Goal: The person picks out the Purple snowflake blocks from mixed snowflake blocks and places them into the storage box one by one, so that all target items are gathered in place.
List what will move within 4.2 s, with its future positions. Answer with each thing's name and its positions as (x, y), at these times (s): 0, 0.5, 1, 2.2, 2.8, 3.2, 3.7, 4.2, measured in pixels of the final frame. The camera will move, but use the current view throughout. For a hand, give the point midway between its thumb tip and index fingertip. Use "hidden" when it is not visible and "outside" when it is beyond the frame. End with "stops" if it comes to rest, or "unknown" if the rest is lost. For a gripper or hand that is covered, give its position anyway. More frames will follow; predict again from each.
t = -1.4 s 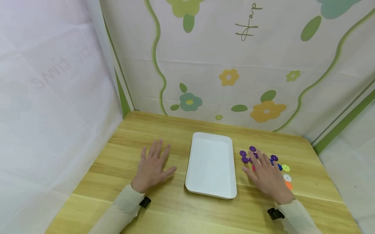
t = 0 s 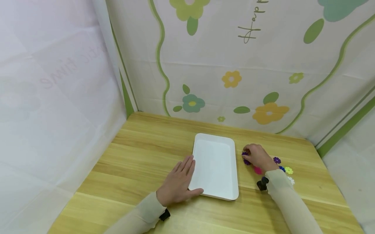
purple snowflake block: (245, 154) (245, 154) (240, 145) (202, 144) stops
right hand: (244, 155) (245, 155) (243, 145) (206, 143) (208, 143) (225, 144) (249, 159) (248, 163)

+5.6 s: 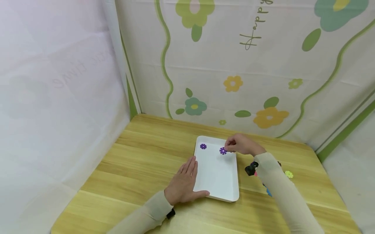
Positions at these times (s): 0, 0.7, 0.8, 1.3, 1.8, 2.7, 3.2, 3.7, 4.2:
purple snowflake block: (223, 151) (204, 152) stops
right hand: (226, 151) (206, 151) (206, 152) (205, 153) (224, 149) (261, 154) (256, 155) stops

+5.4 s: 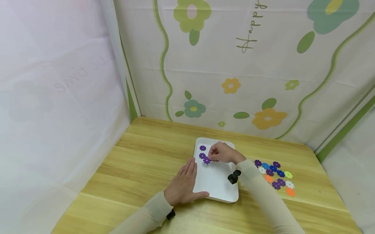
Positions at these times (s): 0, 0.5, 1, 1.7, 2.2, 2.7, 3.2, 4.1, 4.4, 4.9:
purple snowflake block: (254, 166) (254, 166) (254, 166) (254, 166) (254, 166) (254, 166) (251, 165) (221, 169) (208, 172) (200, 174)
right hand: (210, 160) (204, 163) (204, 164) (237, 160) (256, 167) (255, 168) (253, 165) (223, 169) (211, 171) (202, 173)

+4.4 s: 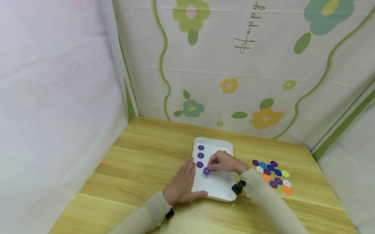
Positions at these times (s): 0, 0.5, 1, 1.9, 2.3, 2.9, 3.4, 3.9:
purple snowflake block: (207, 171) (199, 174) stops
purple snowflake block: (255, 162) (255, 162) (255, 162) (255, 162) (255, 162) (256, 162) (255, 163) (247, 170)
right hand: (209, 170) (201, 173) (202, 172) (249, 159) (260, 160) (257, 165) (258, 165) (252, 171)

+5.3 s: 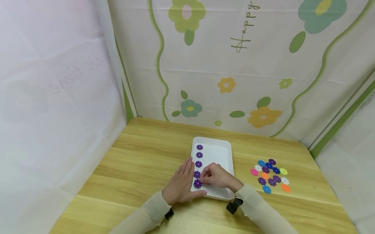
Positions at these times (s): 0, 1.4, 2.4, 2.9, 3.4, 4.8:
purple snowflake block: (272, 162) (272, 162) (272, 162) (272, 162) (271, 161) (260, 158)
right hand: (201, 183) (227, 184) (280, 167) (275, 162) (274, 163) (264, 159)

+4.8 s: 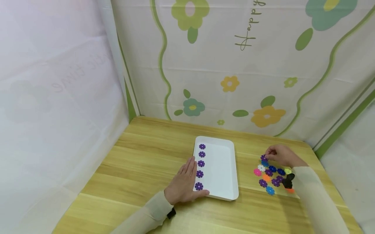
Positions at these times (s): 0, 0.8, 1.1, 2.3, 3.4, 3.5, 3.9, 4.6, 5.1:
purple snowflake block: (264, 158) (227, 146) (222, 147) stops
purple snowflake block: (269, 172) (269, 172) (269, 172) (269, 172) (269, 172) (269, 172) (268, 171) (262, 160) (238, 153)
right hand: (268, 159) (229, 145) (225, 146) (242, 151) (269, 176) (269, 176) (268, 176) (264, 162) (241, 153)

